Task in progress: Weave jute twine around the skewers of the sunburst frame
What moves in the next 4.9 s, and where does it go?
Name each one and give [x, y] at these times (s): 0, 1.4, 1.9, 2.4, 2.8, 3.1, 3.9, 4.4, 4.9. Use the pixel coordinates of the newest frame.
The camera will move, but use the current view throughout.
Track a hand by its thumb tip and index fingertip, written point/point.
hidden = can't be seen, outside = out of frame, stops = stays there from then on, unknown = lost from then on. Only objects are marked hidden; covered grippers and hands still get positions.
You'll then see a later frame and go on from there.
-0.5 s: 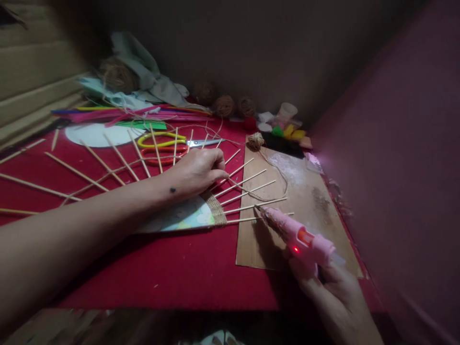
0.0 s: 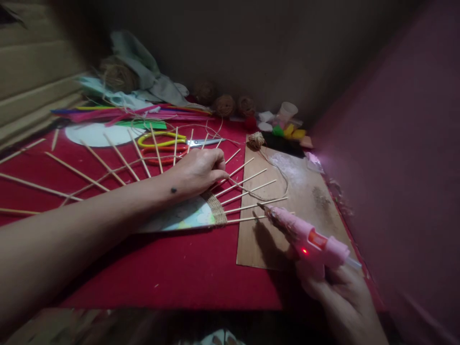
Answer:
pink hot glue gun: [310, 243] [340, 231] [339, 233] stops
skewer sunburst frame: [164, 207] [165, 206] [160, 203] [159, 203] [151, 204] [148, 204] [140, 191] [138, 187] [144, 192]
jute twine strand: [250, 194] [252, 193] [257, 198] [252, 192] [265, 182] [275, 170] [256, 175] [240, 173] [237, 178]
left hand: [228, 175]/[221, 176] [229, 173]/[227, 175] [237, 182]/[233, 186] [240, 186]/[237, 189] [233, 181]/[229, 184] [233, 180]/[229, 184] [218, 163]/[215, 167] [217, 162]/[215, 166] [220, 168]/[218, 172]
right hand: [299, 259]/[290, 222] [337, 244]/[340, 219] [286, 207]/[278, 203] [270, 190]/[263, 193] [286, 167]/[282, 171] [286, 175]/[292, 180] [287, 191]/[276, 191] [253, 192]/[247, 192] [250, 190]/[246, 194]

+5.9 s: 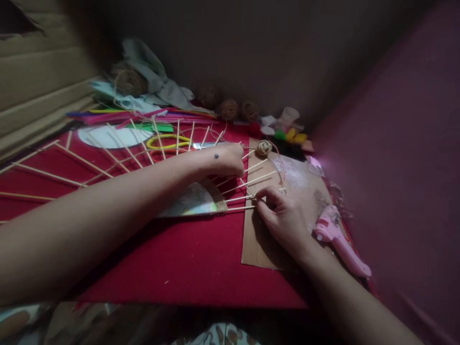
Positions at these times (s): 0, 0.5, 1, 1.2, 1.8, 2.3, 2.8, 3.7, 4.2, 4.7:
skewer sunburst frame: [172, 195] [174, 195] [173, 196] [170, 195] [168, 194] [168, 196] [169, 191] [171, 180] stops
jute twine strand: [249, 189] [247, 189] [246, 189] [245, 189] [246, 190] [242, 186] [252, 196] [264, 205] [264, 188] [286, 216]
left hand: [238, 178]/[233, 181] [237, 179]/[234, 183] [237, 181]/[234, 184] [238, 178]/[235, 184] [232, 173]/[234, 178] [228, 170]/[229, 175] [235, 182]/[238, 185] [244, 207]/[245, 200] [244, 207]/[246, 199] [258, 203]/[260, 198]
right hand: [261, 203]/[256, 203] [260, 203]/[255, 207] [260, 206]/[256, 211] [260, 207]/[254, 208] [260, 208]/[252, 193] [259, 208]/[250, 195] [270, 216]/[265, 215] [289, 209]/[279, 202] [280, 165]/[271, 165] [325, 175]/[319, 175]

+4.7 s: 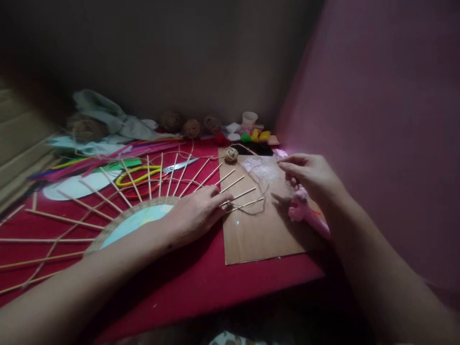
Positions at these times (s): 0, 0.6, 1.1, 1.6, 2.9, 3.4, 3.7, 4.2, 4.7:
skewer sunburst frame: [138, 214] [140, 215] [142, 216] [141, 215] [112, 209] [114, 210] [116, 209] [123, 210] [128, 205]
jute twine strand: [259, 211] [262, 195] [253, 192] [237, 206] [225, 186] [220, 192] [222, 189] [219, 186] [218, 186]
left hand: [229, 208]/[233, 202] [231, 197]/[230, 201] [226, 194]/[224, 200] [221, 202]/[225, 198] [210, 184]/[221, 178] [211, 185]/[222, 183] [213, 185]/[220, 183] [210, 179]/[218, 168] [204, 183]/[209, 172]
right hand: [281, 166]/[279, 166] [313, 226]/[308, 200] [311, 225]/[312, 199] [250, 202]/[248, 206] [232, 197]/[225, 206] [225, 204]/[216, 215] [222, 193]/[223, 207] [219, 188]/[229, 209] [219, 190]/[231, 210]

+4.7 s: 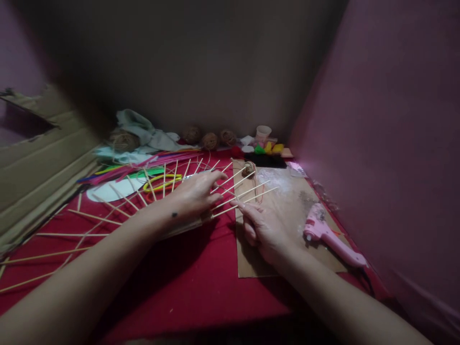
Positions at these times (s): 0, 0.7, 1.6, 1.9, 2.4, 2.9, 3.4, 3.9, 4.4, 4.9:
pink hot glue gun: [327, 234] [327, 234] [327, 234] [327, 234] [327, 234] [327, 234] [323, 228] [354, 230] [286, 224] [286, 220]
skewer sunburst frame: [157, 209] [152, 213] [151, 213] [151, 213] [155, 214] [157, 216] [155, 216] [157, 218] [158, 222] [150, 220]
jute twine strand: [234, 196] [235, 199] [237, 202] [237, 203] [239, 212] [244, 220] [261, 230] [262, 230] [252, 228] [251, 226]
left hand: [221, 192]/[225, 182] [229, 198]/[239, 190] [233, 198]/[230, 205] [231, 198]/[229, 204] [227, 203]/[238, 205] [227, 208]/[239, 208] [228, 208]/[237, 211] [230, 209]/[238, 210] [213, 196]/[221, 196] [220, 218]/[224, 222]
right hand: [236, 200]/[246, 220] [237, 203]/[246, 221] [238, 205]/[247, 225] [238, 208]/[245, 226] [246, 226]/[245, 231] [255, 230]/[253, 230] [334, 243]/[331, 220] [337, 247]/[329, 231] [283, 241]/[280, 250] [281, 237]/[282, 250]

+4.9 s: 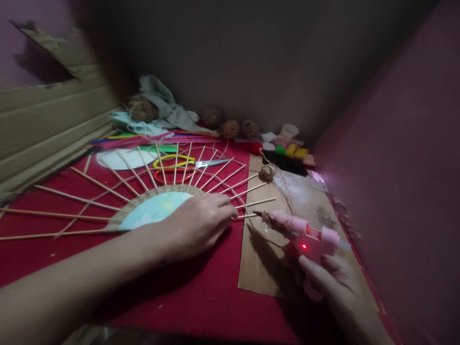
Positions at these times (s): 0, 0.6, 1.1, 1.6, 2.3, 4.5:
pink hot glue gun: [306, 239] [296, 239] [293, 240] [294, 240] [321, 247] [348, 269]
skewer sunburst frame: [157, 201] [160, 201] [159, 202] [159, 202] [159, 201] [204, 197]
left hand: [231, 217]/[234, 222] [235, 224]/[240, 222] [235, 224]/[239, 223] [235, 224]/[239, 223] [234, 224]/[239, 225] [250, 128]/[256, 124]
right hand: [298, 257]/[292, 270] [287, 253]/[274, 223] [284, 253]/[270, 229] [284, 252]/[275, 221] [303, 255]/[293, 227] [265, 174]/[273, 172]

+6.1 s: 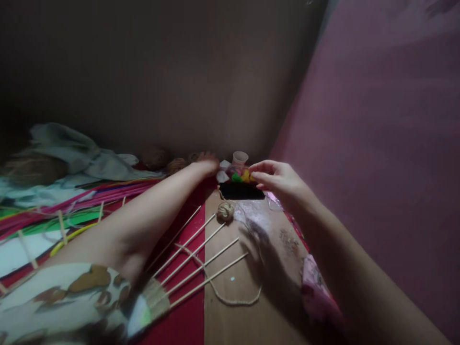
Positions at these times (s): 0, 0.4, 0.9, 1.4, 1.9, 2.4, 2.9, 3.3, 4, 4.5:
skewer sunburst frame: [133, 299] [133, 299] [55, 339] [48, 342] outside outside outside outside [49, 344] [55, 341]
jute twine strand: [234, 303] [219, 283] [211, 282] [212, 284] [211, 286] [210, 282] [209, 277] [210, 275] stops
left hand: [220, 170]/[219, 168] [196, 155]/[192, 158] [192, 289]/[190, 286] [201, 290]/[198, 292] [202, 288]/[195, 293] [203, 290]/[197, 297] [202, 291]/[196, 300] [204, 292]/[206, 282] [200, 292]/[205, 283] [203, 289]/[201, 285]
right hand: [252, 176]/[248, 173] [246, 248]/[242, 251] [229, 296]/[226, 297] [226, 297]/[222, 296] [221, 296]/[217, 298] [219, 281]/[218, 285] [219, 270]/[216, 273] [219, 268]/[215, 273] stops

